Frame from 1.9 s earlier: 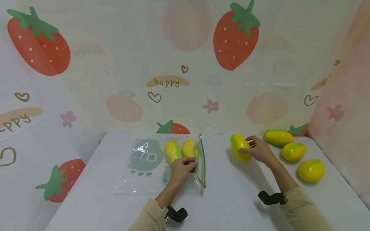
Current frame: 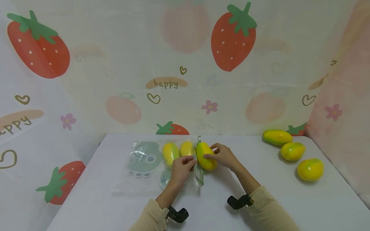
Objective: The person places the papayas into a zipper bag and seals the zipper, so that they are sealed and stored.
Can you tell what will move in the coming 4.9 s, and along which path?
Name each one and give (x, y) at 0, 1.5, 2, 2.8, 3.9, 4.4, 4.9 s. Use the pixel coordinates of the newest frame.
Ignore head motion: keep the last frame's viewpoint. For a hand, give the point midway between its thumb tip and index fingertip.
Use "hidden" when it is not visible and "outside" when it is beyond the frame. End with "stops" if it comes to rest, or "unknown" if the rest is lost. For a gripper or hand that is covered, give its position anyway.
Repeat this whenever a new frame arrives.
yellow-green papaya: (171, 154) (159, 158) (155, 158) stops
yellow-green papaya: (187, 151) (175, 150) (171, 150) stops
yellow-green papaya: (206, 156) (189, 152) (186, 153) stops
right hand: (204, 150) (195, 150) (196, 151) (210, 146) (245, 137) (263, 137) (281, 140)

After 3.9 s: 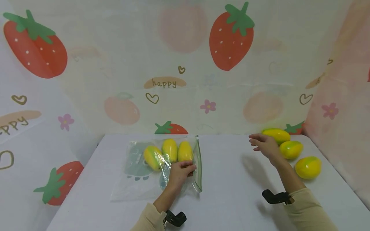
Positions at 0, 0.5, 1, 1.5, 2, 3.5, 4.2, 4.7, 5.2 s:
yellow-green papaya: (308, 167) (308, 167) (308, 167) (308, 167) (308, 167) (308, 169) (312, 170) (308, 160) (289, 152)
right hand: (243, 136) (262, 136) (279, 139) (297, 146) (304, 155) (305, 163) (309, 164) (303, 154) (285, 146)

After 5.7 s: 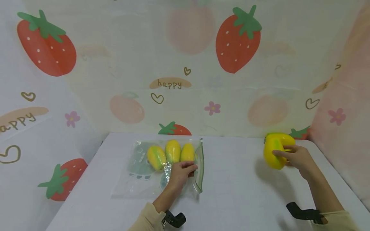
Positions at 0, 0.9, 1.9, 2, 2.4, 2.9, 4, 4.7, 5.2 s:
yellow-green papaya: (157, 158) (157, 158) (157, 158) (157, 158) (157, 158) (157, 158) (149, 162) (144, 163) (140, 163)
yellow-green papaya: (173, 152) (173, 152) (173, 152) (173, 152) (173, 152) (173, 152) (166, 152) (162, 152) (158, 152)
yellow-green papaya: (187, 155) (187, 155) (187, 155) (187, 155) (187, 155) (187, 155) (181, 156) (175, 157) (168, 161)
yellow-green papaya: (275, 153) (250, 152) (232, 154) (230, 154) (223, 154) (215, 156) (199, 159) (193, 158) (187, 159)
right hand: (270, 147) (245, 147) (228, 148) (226, 148) (220, 149) (213, 150) (198, 153) (196, 155) (194, 157)

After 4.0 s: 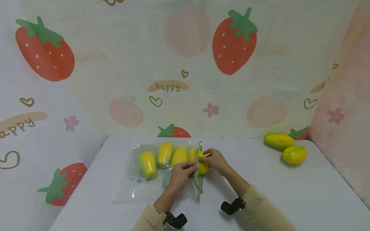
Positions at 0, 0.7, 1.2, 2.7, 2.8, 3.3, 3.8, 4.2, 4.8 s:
yellow-green papaya: (148, 164) (143, 166) (139, 166) stops
yellow-green papaya: (165, 155) (161, 154) (157, 154) stops
yellow-green papaya: (180, 158) (175, 159) (168, 163) stops
yellow-green papaya: (198, 161) (192, 160) (186, 161) stops
right hand: (197, 155) (195, 157) (194, 159) (245, 136) (251, 136) (271, 135) (284, 135) (290, 137) (294, 144)

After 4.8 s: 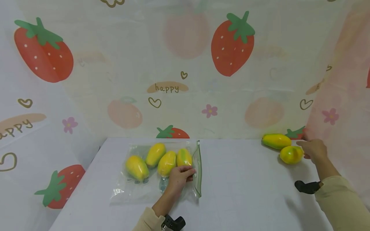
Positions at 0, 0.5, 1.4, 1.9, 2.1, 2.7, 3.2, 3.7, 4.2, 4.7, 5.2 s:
yellow-green papaya: (291, 155) (291, 155) (290, 154) (290, 154) (291, 154) (293, 154) (296, 154) (296, 151) (285, 148) (269, 149) (249, 154)
right hand: (291, 144) (287, 147) (287, 148) (288, 149) (289, 150) (290, 151) (292, 152) (291, 149) (279, 144) (262, 145) (243, 149)

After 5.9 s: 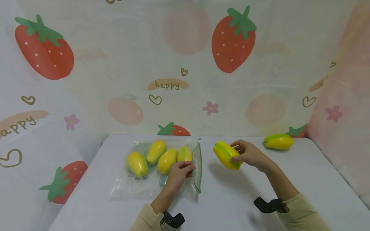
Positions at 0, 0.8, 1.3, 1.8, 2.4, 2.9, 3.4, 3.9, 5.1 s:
yellow-green papaya: (228, 156) (213, 166) (206, 175) (196, 176) (188, 178) (176, 179) stops
right hand: (225, 151) (210, 161) (202, 167) (197, 166) (198, 168) (191, 170) (195, 167) (210, 155) (244, 133)

